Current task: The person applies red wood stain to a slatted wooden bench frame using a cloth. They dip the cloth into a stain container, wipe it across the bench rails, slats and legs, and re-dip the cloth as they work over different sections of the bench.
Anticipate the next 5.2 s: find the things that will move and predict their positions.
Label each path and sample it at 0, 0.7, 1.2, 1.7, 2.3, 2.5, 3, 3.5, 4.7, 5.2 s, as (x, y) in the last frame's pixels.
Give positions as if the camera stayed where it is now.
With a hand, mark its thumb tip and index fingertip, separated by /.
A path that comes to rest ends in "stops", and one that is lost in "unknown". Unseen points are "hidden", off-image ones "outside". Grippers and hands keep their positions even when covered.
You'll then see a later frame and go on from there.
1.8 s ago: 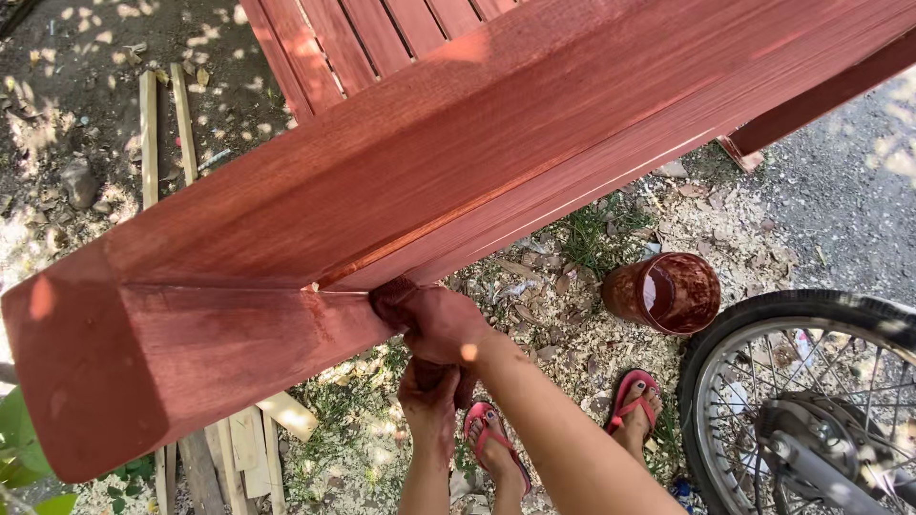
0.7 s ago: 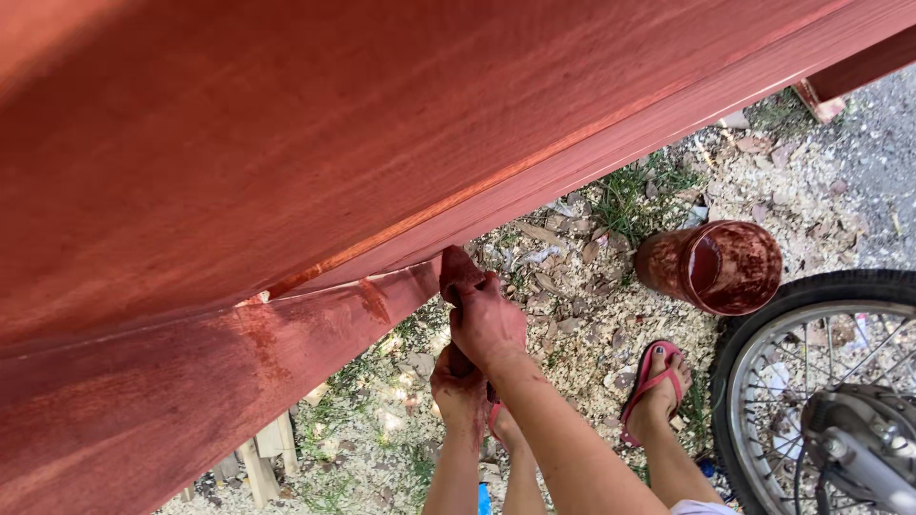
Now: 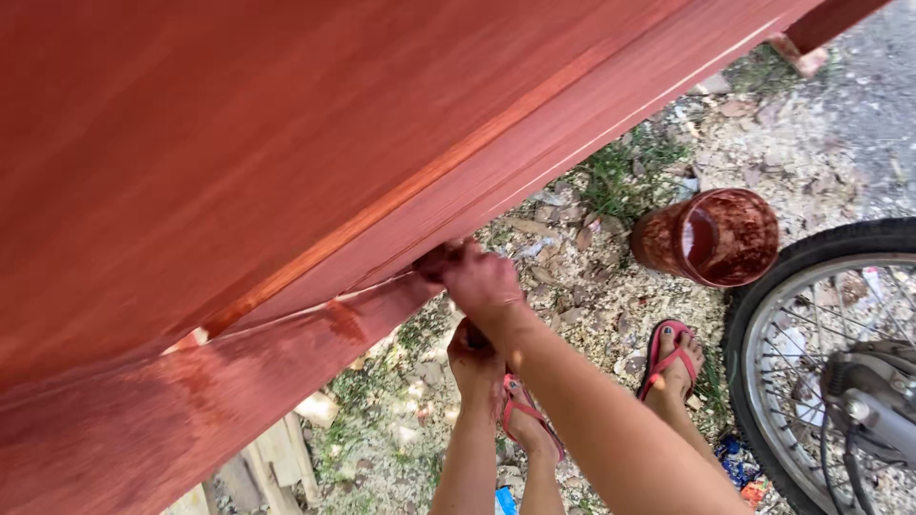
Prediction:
red-stained cloth: (461, 298) (429, 318) (460, 296) (614, 207) (562, 234) (686, 161) (582, 219) (671, 157) (777, 93) (608, 180)
left hand: (514, 321)/(500, 320) (467, 341)/(455, 338) (504, 321)/(495, 318) (636, 248)/(623, 232) (593, 259)/(577, 238) (711, 198)/(691, 170) (598, 246)/(575, 236) (696, 187)/(681, 164) (786, 140)/(761, 125) (619, 200)/(626, 197)
right hand: (469, 276)/(460, 264) (423, 306)/(400, 286) (470, 278)/(462, 269) (627, 182)/(622, 161) (571, 209)/(565, 201) (696, 133)/(686, 113) (588, 207)/(578, 183) (682, 129)/(678, 116) (802, 60)/(806, 23) (629, 177)/(620, 158)

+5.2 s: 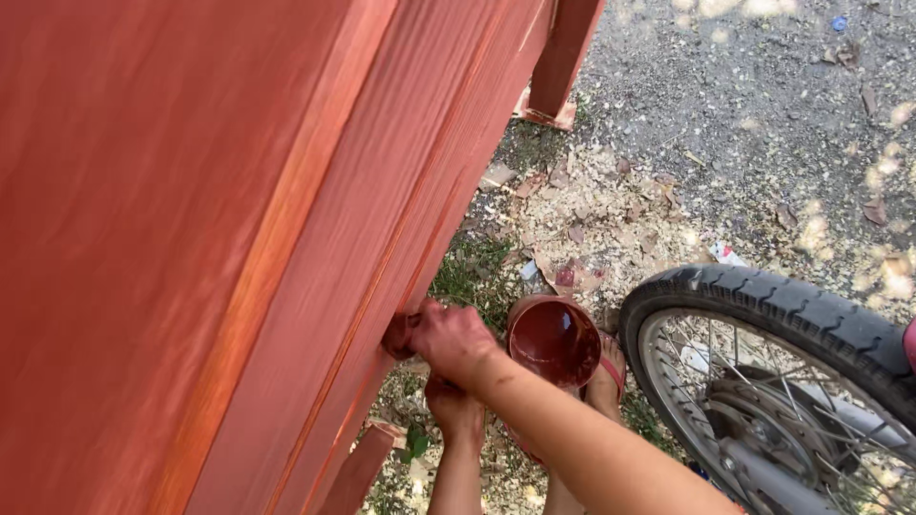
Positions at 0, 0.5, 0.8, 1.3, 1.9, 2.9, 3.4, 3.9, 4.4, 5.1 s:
red-stained cloth: (426, 349) (551, 128) (486, 234) (567, 98) (556, 113) (568, 119) (568, 131) (534, 210) (435, 395) (383, 490)
left hand: (449, 353)/(455, 345) (586, 149)/(567, 146) (519, 252)/(514, 242) (598, 142)/(579, 135) (588, 154)/(573, 160) (589, 163)/(573, 157) (592, 162)/(571, 148) (558, 253)/(539, 233) (466, 433)/(448, 407) (423, 514)/(402, 501)
right hand: (437, 345)/(425, 327) (550, 94)/(528, 84) (494, 214)/(479, 204) (556, 74)/(552, 55) (562, 91)/(549, 76) (564, 86)/(550, 60) (557, 93)/(541, 70) (525, 176)/(504, 147) (419, 378)/(414, 356) (366, 480)/(357, 465)

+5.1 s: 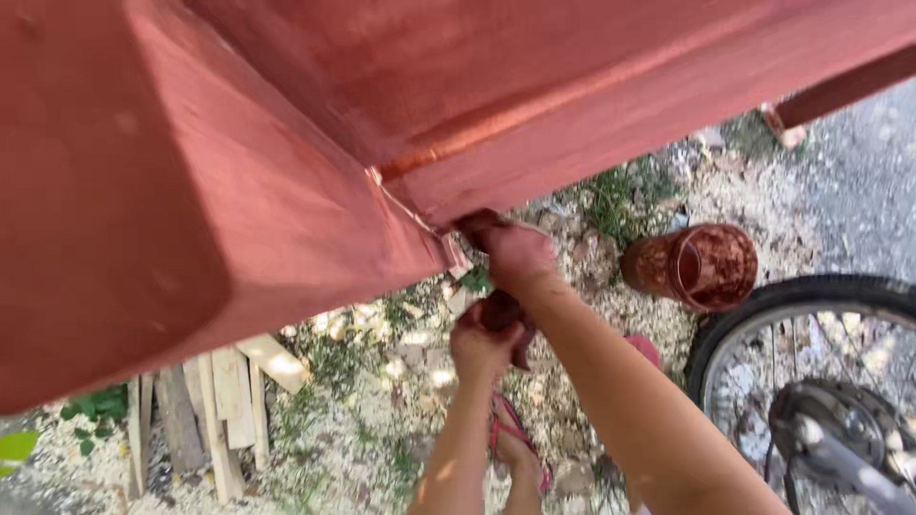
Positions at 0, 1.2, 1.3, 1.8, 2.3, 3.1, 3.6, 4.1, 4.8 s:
red-stained cloth: (498, 280) (530, 265) (585, 242) (685, 211) (671, 278) (666, 284) (620, 310) (655, 299) (689, 320)
left hand: (518, 323)/(495, 304) (528, 281)/(532, 274) (587, 260)/(592, 254) (707, 250)/(669, 232) (648, 293)/(629, 280) (671, 284)/(650, 256) (629, 309)/(616, 309) (662, 304)/(640, 290) (683, 272)/(666, 272)
right hand: (500, 258)/(493, 244) (532, 243)/(532, 234) (593, 226)/(590, 210) (690, 186)/(693, 142) (707, 275)/(695, 271) (696, 307)/(679, 286) (699, 323)/(684, 308) (693, 313)/(685, 295) (716, 299)/(692, 294)

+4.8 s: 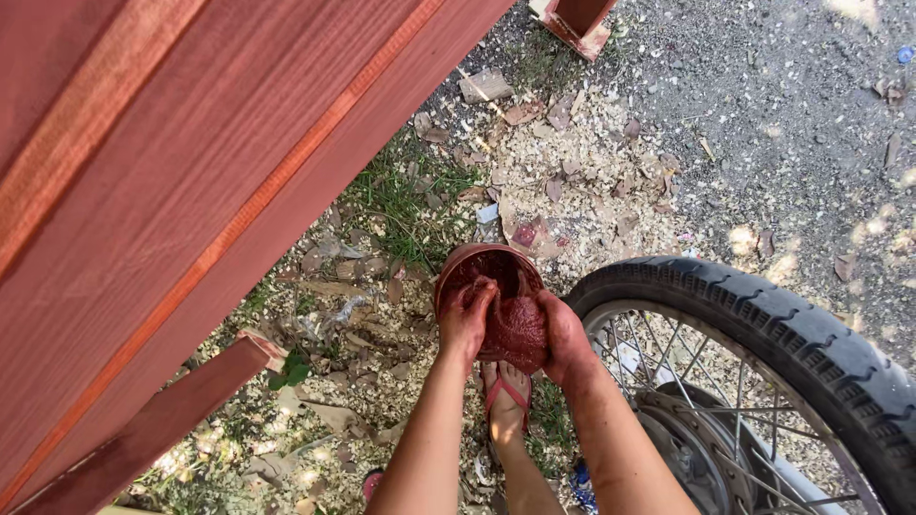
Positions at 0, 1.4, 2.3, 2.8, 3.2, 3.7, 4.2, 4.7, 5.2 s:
red-stained cloth: (515, 329) (489, 319) (483, 312) (483, 300) (489, 314) (491, 319) (496, 327) (503, 314) (466, 380)
left hand: (489, 275)/(488, 266) (473, 287)/(484, 285) (494, 305)/(478, 294) (448, 277)/(451, 277) (481, 285)/(506, 280) (502, 293)/(515, 297) (514, 284)/(527, 293) (458, 297)/(464, 298) (375, 380)/(431, 324)
right hand: (536, 294)/(510, 296) (484, 291)/(497, 279) (489, 280)/(498, 291) (474, 272)/(500, 265) (473, 303)/(493, 282) (483, 318)/(484, 307) (489, 333)/(485, 315) (512, 297)/(523, 286) (537, 356)/(518, 351)

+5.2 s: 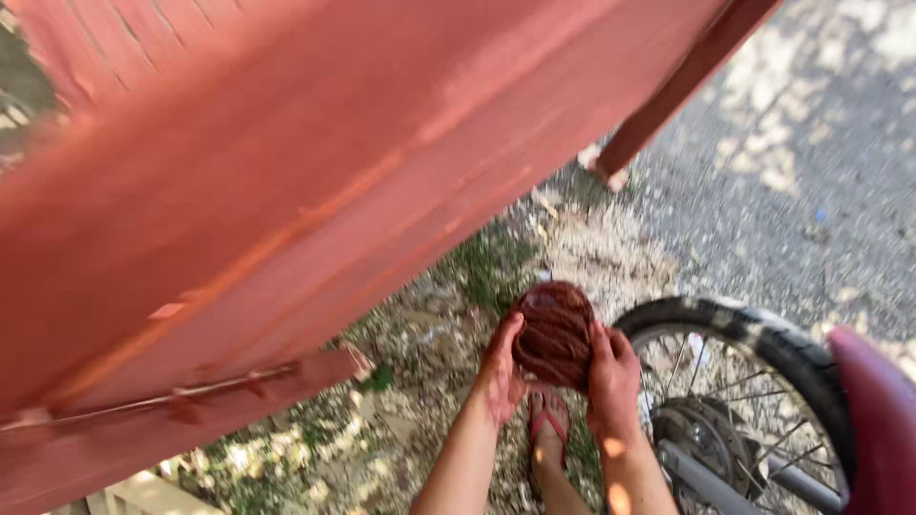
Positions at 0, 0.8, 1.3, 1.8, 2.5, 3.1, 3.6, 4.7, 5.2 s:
red-stained cloth: (554, 340) (540, 338) (647, 324) (735, 360) (792, 421) (838, 357) (757, 326) (642, 309) (643, 294)
left hand: (513, 315)/(529, 312) (455, 297)/(439, 231) (719, 162)/(667, 131) outside/(810, 188) (738, 241)/(704, 66) (632, 240)/(532, 169) (726, 61)/(602, 80) (755, 277)/(572, 172) (552, 146)/(546, 173)
right hand: (600, 326)/(585, 331) (672, 381)/(640, 352) (695, 293)/(664, 239) (836, 221)/(779, 207) outside/(883, 162) unknown

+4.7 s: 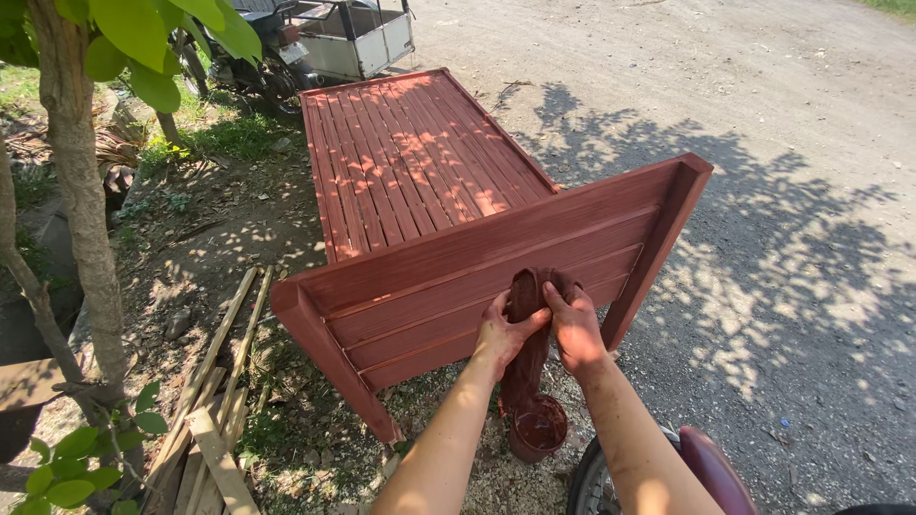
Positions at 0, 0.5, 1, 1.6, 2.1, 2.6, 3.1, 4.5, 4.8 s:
red-stained cloth: (530, 326) (541, 336) (539, 333) (548, 314) (548, 312) (549, 310) (550, 345) (554, 324) (560, 326)
left hand: (549, 312)/(519, 289) (517, 283)/(520, 296) (474, 299)/(481, 285) (452, 286)/(461, 266) (478, 308)/(473, 270) (474, 278)/(462, 289) (530, 283)/(519, 284) (512, 295)/(491, 278) (545, 314)/(508, 277)
right hand: (550, 285)/(539, 279) (544, 293)/(535, 302) (609, 270)/(596, 283) (635, 270)/(639, 269) (621, 298)/(619, 266) (626, 289)/(637, 292) (560, 278)/(568, 292) (578, 285)/(567, 286) (587, 293)/(578, 296)

